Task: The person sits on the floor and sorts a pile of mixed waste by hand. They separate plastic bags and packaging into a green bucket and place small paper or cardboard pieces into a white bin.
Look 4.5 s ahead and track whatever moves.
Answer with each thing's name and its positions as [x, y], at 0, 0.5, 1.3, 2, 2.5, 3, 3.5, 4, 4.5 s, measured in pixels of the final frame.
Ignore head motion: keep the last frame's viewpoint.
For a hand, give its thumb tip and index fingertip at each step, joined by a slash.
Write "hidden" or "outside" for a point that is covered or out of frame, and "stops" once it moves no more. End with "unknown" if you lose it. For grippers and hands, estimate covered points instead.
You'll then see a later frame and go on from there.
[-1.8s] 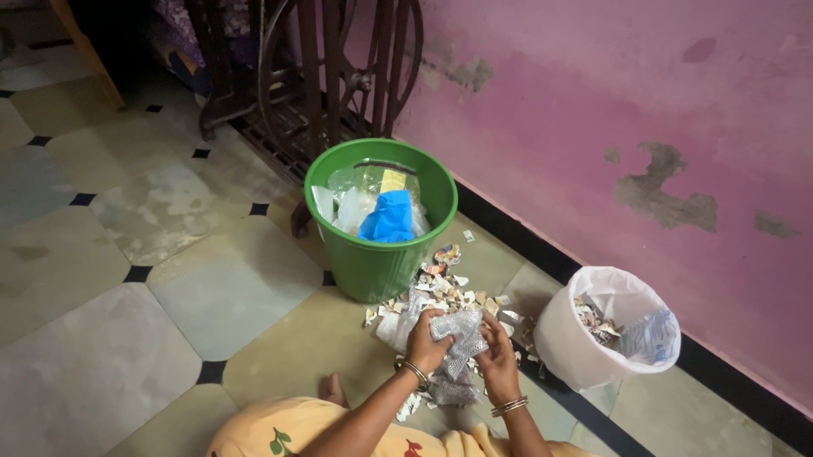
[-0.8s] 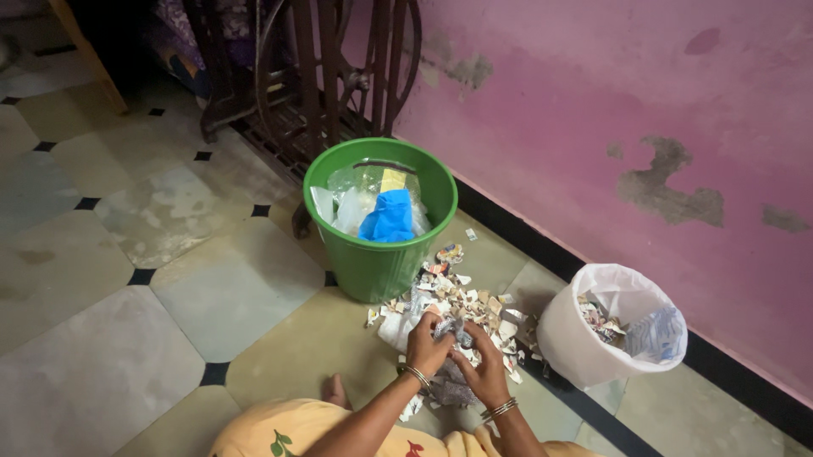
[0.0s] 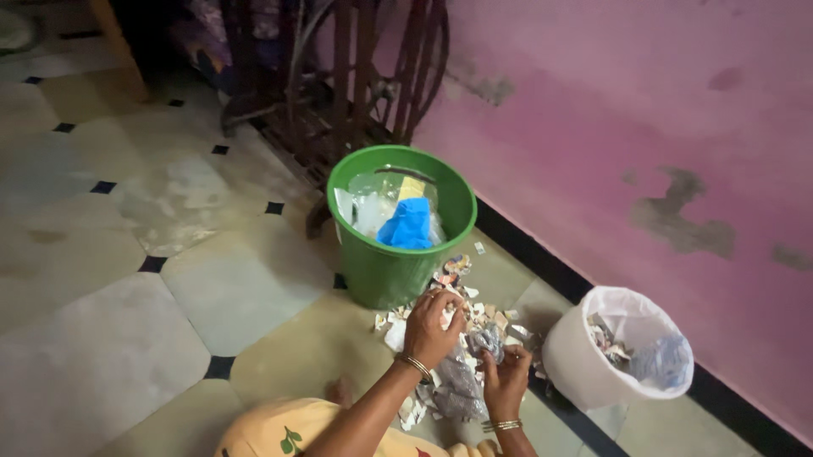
silvery bubble wrap piece: [486, 344] [439, 227] [386, 216] [385, 227] stops
silvery bubble wrap piece: [459, 387] [459, 387] [459, 387] [459, 387] [459, 387] [459, 387] [462, 372] [475, 341] [468, 333]
left hand: [457, 311]/[455, 301] [383, 253]/[370, 229] [396, 253]/[367, 221] [397, 254]/[368, 222] [397, 253]/[371, 223] [421, 295]/[410, 274] [456, 390]/[467, 342] [468, 347]/[472, 330] [464, 330]/[460, 323]
right hand: [486, 354]/[503, 347] [447, 242]/[459, 230] [390, 221]/[400, 208] [383, 229]/[389, 226] [387, 217]/[397, 219] [465, 272]/[468, 265] [461, 391]/[465, 351] [483, 350]/[491, 335] [474, 352]/[483, 330]

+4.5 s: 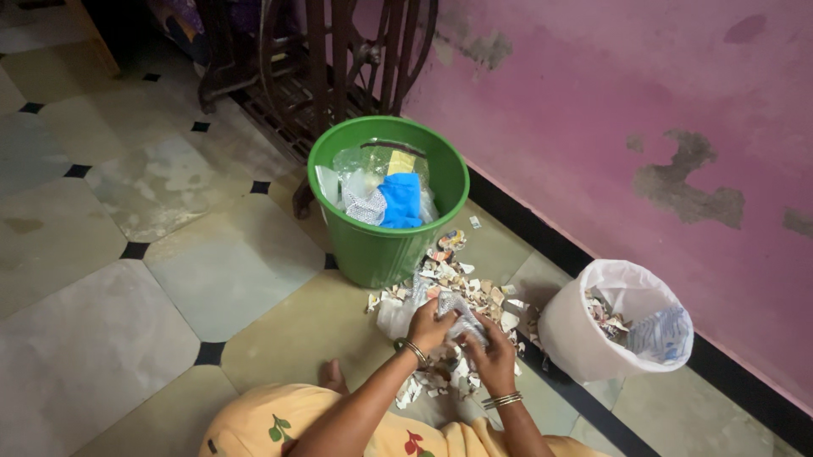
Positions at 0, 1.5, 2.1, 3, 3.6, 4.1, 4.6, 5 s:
silvery bubble wrap piece: [460, 317] [460, 320] [471, 324] [455, 332] [460, 339] [452, 320] [471, 313] [410, 243]
left hand: [455, 314]/[452, 306] [438, 304]/[441, 296] [446, 308]/[456, 305] [456, 308]/[452, 308] [445, 310]/[459, 312] [447, 315]/[450, 293] [458, 309]/[465, 300] [392, 251]/[396, 241]
right hand: [465, 336]/[475, 313] [503, 328]/[495, 321] [514, 324]/[507, 316] [458, 345]/[474, 306] [481, 338]/[470, 326] [452, 347]/[457, 313] [468, 321]/[474, 295] [416, 246]/[401, 226]

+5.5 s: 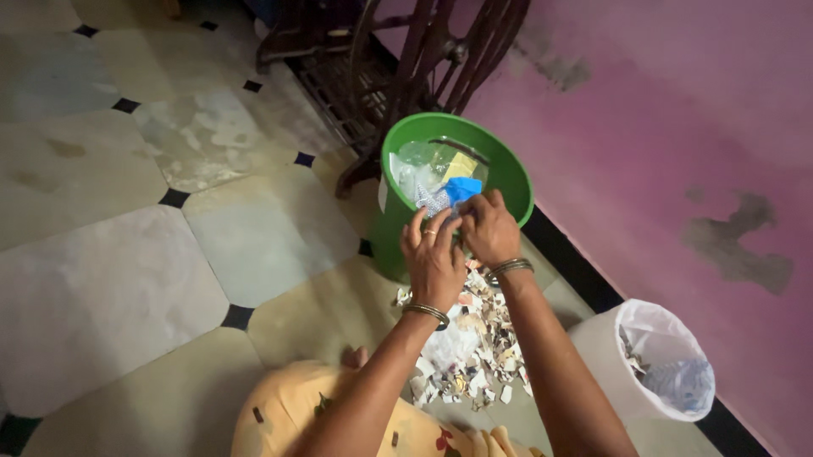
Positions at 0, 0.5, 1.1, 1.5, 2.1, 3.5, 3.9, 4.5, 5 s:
handful of torn paper scraps: [480, 374] [480, 374] [480, 374] [480, 374] [525, 382] [529, 344] [559, 335] [699, 339] [781, 381]
left hand: [455, 247]/[457, 221] [454, 246]/[445, 211] [440, 252]/[441, 224] [445, 266]/[451, 245] [477, 367]/[482, 363] [501, 361]/[509, 352] [488, 346]/[497, 339] [497, 352]/[507, 343] [673, 395]/[679, 330]
right hand: [469, 213]/[467, 210] [455, 214]/[458, 217] [510, 248]/[510, 244] [423, 406]/[408, 397] [538, 371]/[552, 365] [505, 357]/[508, 336] [547, 357]/[551, 342] [652, 353]/[660, 342] [703, 387]/[712, 372]

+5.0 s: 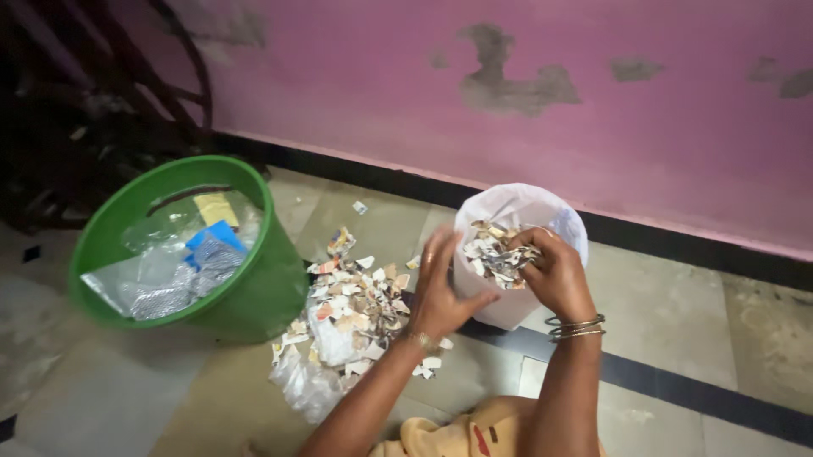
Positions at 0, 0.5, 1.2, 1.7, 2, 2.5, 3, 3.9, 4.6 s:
handful of torn paper scraps: [506, 256] [526, 242] [533, 241] [532, 244] [531, 245] [531, 249] [534, 250] [531, 256] [512, 262]
left hand: [494, 297]/[456, 234] [529, 238]/[532, 222] [507, 241]/[521, 218] [505, 236]/[518, 218] [507, 240]/[516, 221] [504, 243]/[514, 219] [503, 241]/[512, 218] [509, 248]/[514, 220] [523, 239]/[508, 196]
right hand: [520, 265]/[514, 247] [540, 251]/[550, 233] [561, 241]/[560, 223] [559, 241]/[552, 223] [555, 235]/[553, 224] [558, 239]/[581, 200] [552, 246]/[580, 205] [555, 229]/[588, 206] [561, 223]/[567, 211]

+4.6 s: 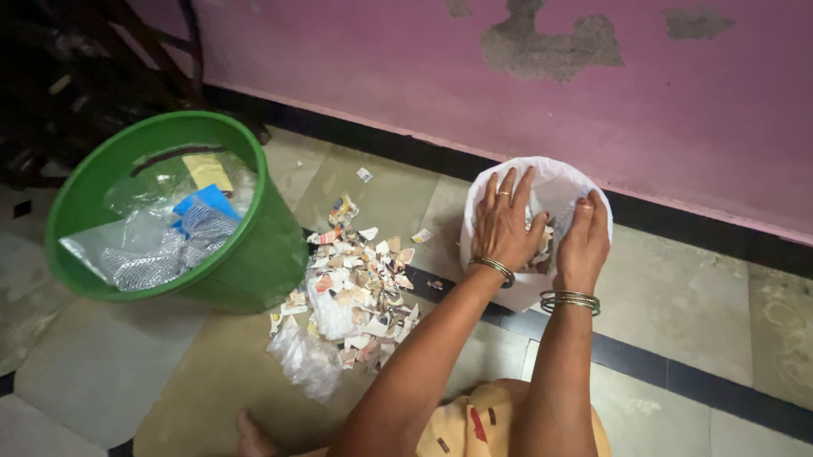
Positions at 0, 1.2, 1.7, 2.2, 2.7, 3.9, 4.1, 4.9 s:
translucent white plastic pouch: [332, 311] [332, 311] [333, 314] [362, 277] [396, 251] [363, 272] [355, 283] [394, 241]
crumpled clear plastic bag: [306, 359] [319, 372] [333, 355] [314, 323] [313, 313] [312, 310] [314, 313] [325, 327]
left hand: [541, 219]/[528, 170] [328, 382]/[307, 330] [309, 341]/[312, 333] [291, 328]/[287, 315] [284, 315]/[281, 310] [303, 305]/[307, 304] [324, 310]/[310, 306] [293, 327]/[292, 314]
right hand: [585, 203]/[592, 190] [341, 344]/[323, 313] [348, 355]/[332, 319] [372, 290]/[381, 279] [416, 266]/[413, 248] [354, 300]/[372, 268] [338, 317]/[354, 282] [371, 288]/[385, 256]

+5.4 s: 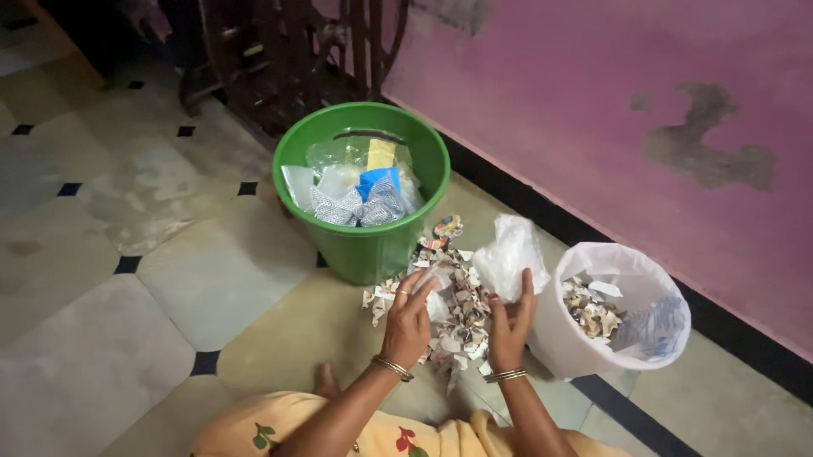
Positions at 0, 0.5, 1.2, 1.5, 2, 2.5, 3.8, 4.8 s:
translucent white plastic pouch: [511, 259] [501, 250] [401, 129] [387, 155] [399, 162] stops
crumpled clear plastic bag: [434, 292] [367, 231] [321, 163] [312, 158] stops
left hand: [422, 304]/[434, 280] [412, 272]/[372, 234] [356, 214]/[306, 174] [352, 213]/[313, 179] [379, 247]/[368, 220] [405, 350]/[386, 316] [447, 249]/[438, 227] [400, 195]/[378, 179]
right hand: [495, 298]/[527, 270] [471, 309]/[501, 274] [393, 176]/[400, 146] [376, 185]/[390, 176] [394, 174]/[414, 164] [511, 277]/[524, 266] [477, 286]/[505, 276] [477, 324]/[497, 265]

